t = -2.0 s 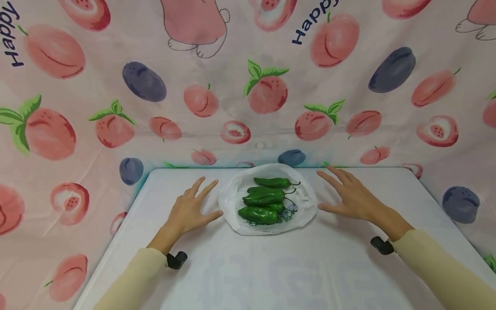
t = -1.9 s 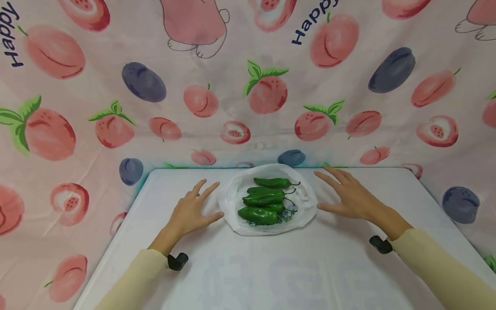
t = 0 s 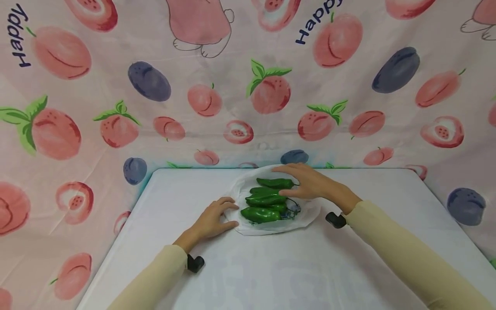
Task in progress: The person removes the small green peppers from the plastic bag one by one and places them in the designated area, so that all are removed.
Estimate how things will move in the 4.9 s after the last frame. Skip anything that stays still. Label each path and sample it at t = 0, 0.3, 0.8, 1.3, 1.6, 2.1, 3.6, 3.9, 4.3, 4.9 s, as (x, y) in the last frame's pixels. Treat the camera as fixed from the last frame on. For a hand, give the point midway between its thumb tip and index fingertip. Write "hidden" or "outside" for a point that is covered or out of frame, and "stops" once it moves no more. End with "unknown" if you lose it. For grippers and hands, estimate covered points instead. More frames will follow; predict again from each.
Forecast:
green pepper: (267, 200) (267, 200) (267, 200) (265, 199) (264, 199) (265, 198) (265, 183) (266, 184) (270, 182) (290, 178)
right hand: (277, 183) (269, 187) (266, 194) (266, 197) (265, 198) (266, 198) (266, 182) (267, 183) (271, 182) (292, 179)

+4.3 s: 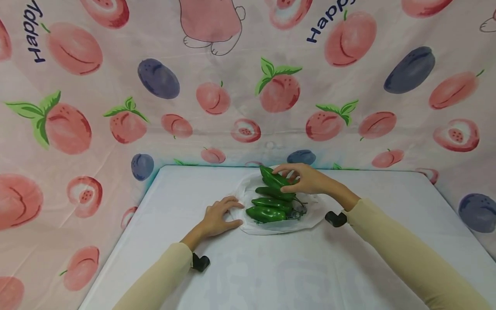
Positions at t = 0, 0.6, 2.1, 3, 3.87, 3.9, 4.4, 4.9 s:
green pepper: (277, 182) (297, 179) (335, 178) (340, 183) stops
right hand: (278, 182) (299, 179) (334, 178) (340, 182) stops

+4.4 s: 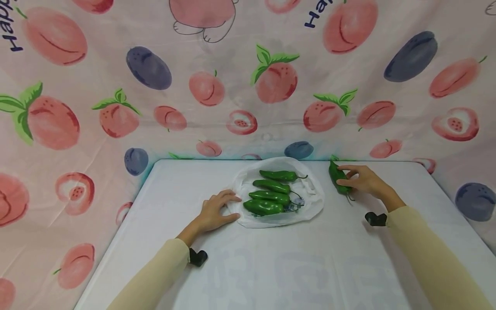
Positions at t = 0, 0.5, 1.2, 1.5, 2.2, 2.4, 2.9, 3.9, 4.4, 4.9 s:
green pepper: (339, 178) (340, 179) (336, 181) (337, 179) (329, 177) stops
right hand: (338, 175) (337, 175) (337, 175) (339, 175) (342, 170) (342, 168) (334, 163) (308, 164) (296, 165) (282, 171)

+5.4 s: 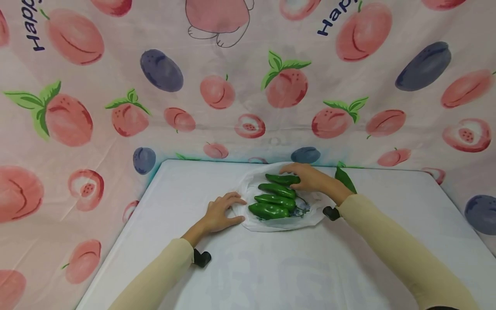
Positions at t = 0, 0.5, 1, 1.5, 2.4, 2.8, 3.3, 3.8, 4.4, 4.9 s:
green pepper: (284, 179) (282, 179) (282, 180) (281, 180) (281, 181) (283, 179) (286, 180) (289, 181) (298, 180) (302, 179)
right hand: (285, 181) (283, 183) (284, 183) (284, 183) (282, 184) (282, 182) (285, 183) (289, 184) (297, 182) (301, 181)

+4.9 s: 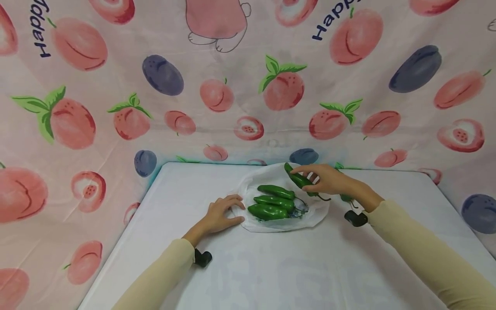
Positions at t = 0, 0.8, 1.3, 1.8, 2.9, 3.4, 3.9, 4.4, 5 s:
green pepper: (300, 180) (327, 171) (340, 172) (352, 175) (359, 184) stops
right hand: (299, 181) (326, 173) (339, 173) (350, 175) (354, 181) stops

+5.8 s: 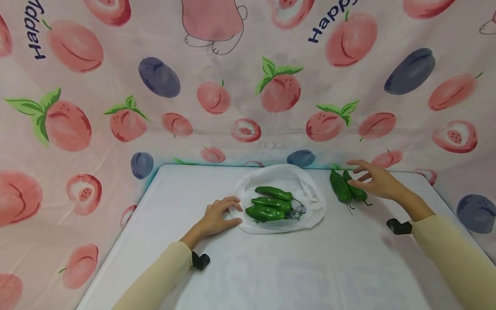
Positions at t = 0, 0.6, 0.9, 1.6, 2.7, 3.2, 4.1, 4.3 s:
right hand: (348, 174) (335, 173) (329, 173) (308, 175) (275, 185) (272, 189) (272, 193) (272, 193)

